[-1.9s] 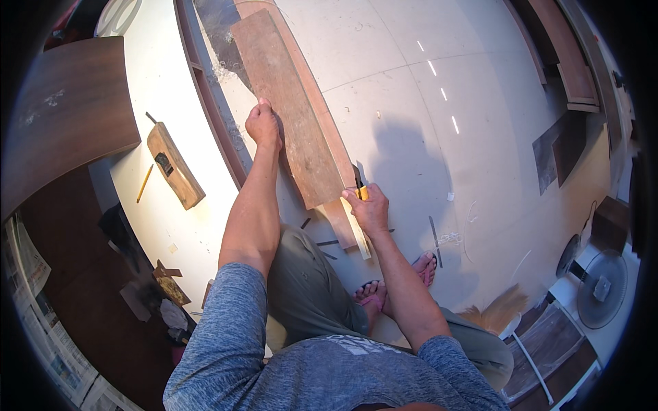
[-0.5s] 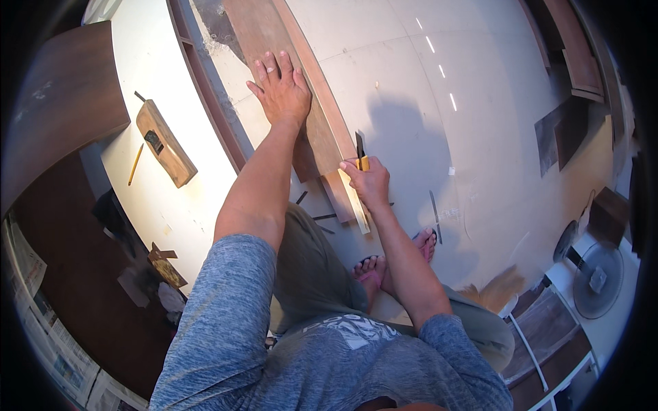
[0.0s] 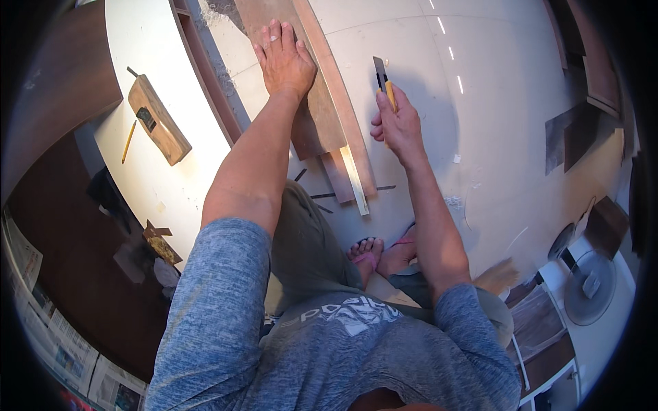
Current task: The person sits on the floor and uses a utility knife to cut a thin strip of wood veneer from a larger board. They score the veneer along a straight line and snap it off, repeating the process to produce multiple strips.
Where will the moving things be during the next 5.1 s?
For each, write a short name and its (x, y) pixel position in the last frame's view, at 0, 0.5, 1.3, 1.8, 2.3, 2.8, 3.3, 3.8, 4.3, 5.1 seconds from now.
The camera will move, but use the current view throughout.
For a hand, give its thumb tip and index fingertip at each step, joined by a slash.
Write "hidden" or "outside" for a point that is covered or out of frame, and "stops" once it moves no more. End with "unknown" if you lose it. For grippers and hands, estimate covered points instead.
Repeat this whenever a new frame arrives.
yellow utility knife: (387, 90) (364, 55) outside outside outside outside outside outside outside outside
short brown wooden board: (294, 51) (291, 53) (275, 14) stops
left hand: (300, 42)/(286, 23) (300, 45)/(288, 27) (305, 56)/(291, 34) (302, 48)/(291, 28) outside outside outside outside outside (289, 24)/outside
right hand: (378, 98)/(381, 99) (361, 67)/(362, 63) outside outside outside outside outside (307, 16)/outside outside outside

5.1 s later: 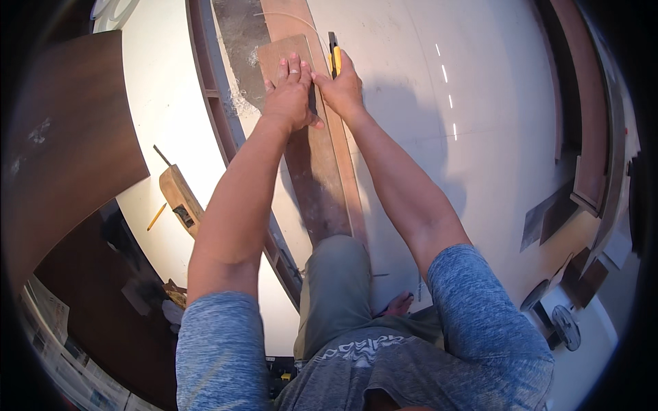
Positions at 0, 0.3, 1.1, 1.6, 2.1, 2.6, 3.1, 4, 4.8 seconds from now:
yellow utility knife: (335, 59) (320, 54) (318, 83) (316, 48) (311, 49) (312, 61) (328, 123) (311, 48) (334, 146)
right hand: (313, 74)/(343, 52) (318, 70)/(330, 48) (320, 111)/(328, 81) (320, 68)/(325, 45) (309, 68)/(320, 46) (313, 91)/(323, 66) (334, 158)/(340, 123) (310, 67)/(320, 43) (340, 175)/(347, 142)

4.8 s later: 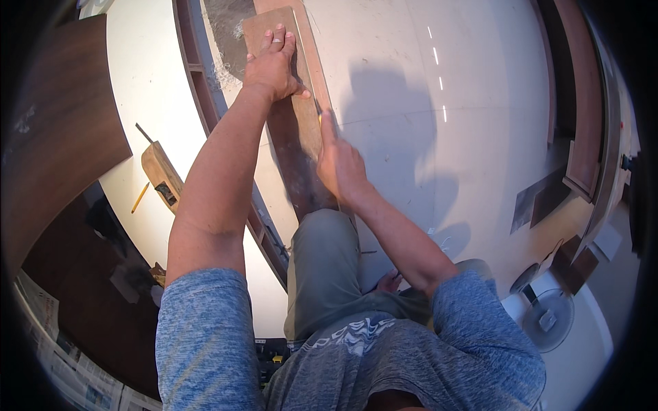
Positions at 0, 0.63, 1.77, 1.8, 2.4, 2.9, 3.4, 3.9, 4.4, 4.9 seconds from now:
yellow utility knife: (320, 118) (298, 15) (298, 17) (297, 16) (311, 71) (329, 142) (298, 17) (310, 68) (322, 121) (332, 166)
right hand: (326, 147)/(333, 114) (293, 37)/(308, 14) (294, 40)/(310, 17) (293, 40)/(309, 17) (316, 99)/(321, 69) (336, 161)/(339, 131) (295, 37)/(308, 13) (313, 94)/(319, 66) (329, 151)/(333, 117) (338, 191)/(342, 159)

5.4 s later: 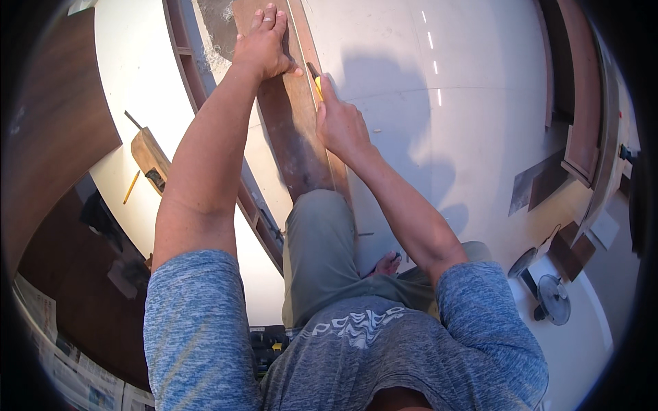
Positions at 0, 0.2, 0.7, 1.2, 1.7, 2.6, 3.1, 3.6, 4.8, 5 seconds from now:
yellow utility knife: (318, 84) (313, 83) (324, 136) (328, 127) (323, 110) (324, 140) (338, 158) (322, 117) (324, 120) (323, 123)
left hand: (292, 70)/(283, 11) (295, 69)/(279, 13) (297, 71)/(280, 11) (308, 138)/(296, 87) (308, 156)/(296, 93) (307, 156)/(296, 90) (306, 154)/(294, 87) (305, 145)/(298, 85) stops
right hand: (323, 109)/(328, 80) (318, 105)/(324, 76) (332, 163)/(336, 126) (332, 164)/(340, 129) (325, 137)/(334, 104) (326, 172)/(334, 138) (340, 183)/(346, 152) (326, 140)/(331, 112) (327, 143)/(333, 115) (324, 147)/(332, 117)

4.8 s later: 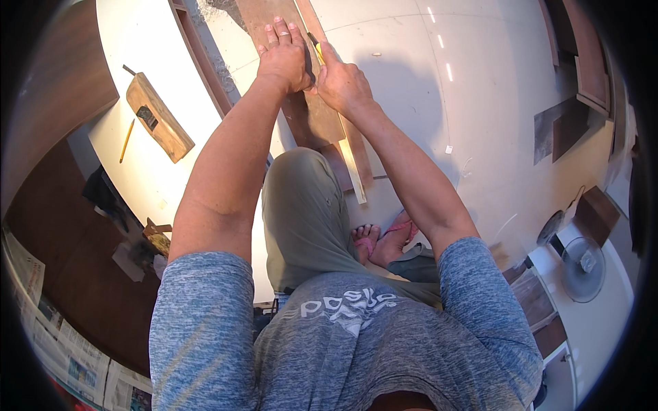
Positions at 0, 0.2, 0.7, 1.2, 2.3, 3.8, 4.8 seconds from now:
yellow utility knife: (319, 50) (318, 53) (342, 112) (331, 80) (364, 130) (347, 137) (331, 89)
left hand: (305, 83)/(291, 24) (305, 82)/(292, 24) (310, 86)/(292, 23) (311, 85)/(293, 23) (309, 85)/(300, 36) (318, 109)/(301, 47) (317, 108)/(302, 46)
right hand: (324, 71)/(328, 46) (321, 76)/(328, 49) (349, 135)/(352, 105) (337, 99)/(339, 71) (362, 153)/(370, 126) (353, 167)/(356, 134) (338, 119)/(343, 90)

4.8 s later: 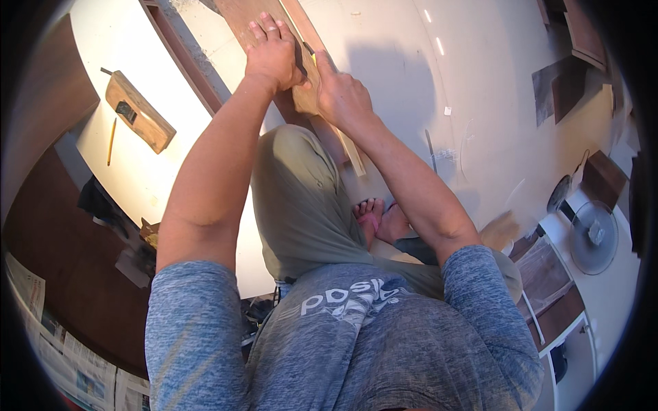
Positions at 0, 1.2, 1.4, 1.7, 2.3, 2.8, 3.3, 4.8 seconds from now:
yellow utility knife: (314, 58) (320, 69) (339, 109) (339, 108) (339, 92) (330, 88) (343, 121) (381, 137)
thin pale veneer strip: (304, 51) (304, 51) (304, 51) (304, 51) (304, 51) (304, 51) (304, 51) (315, 75)
right hand: (324, 87)/(327, 58) (329, 94)/(330, 65) (346, 134)/(345, 100) (352, 144)/(350, 110) (346, 116)/(349, 87) (337, 113)/(340, 83) (350, 150)/(352, 117) (358, 154)/(368, 149)

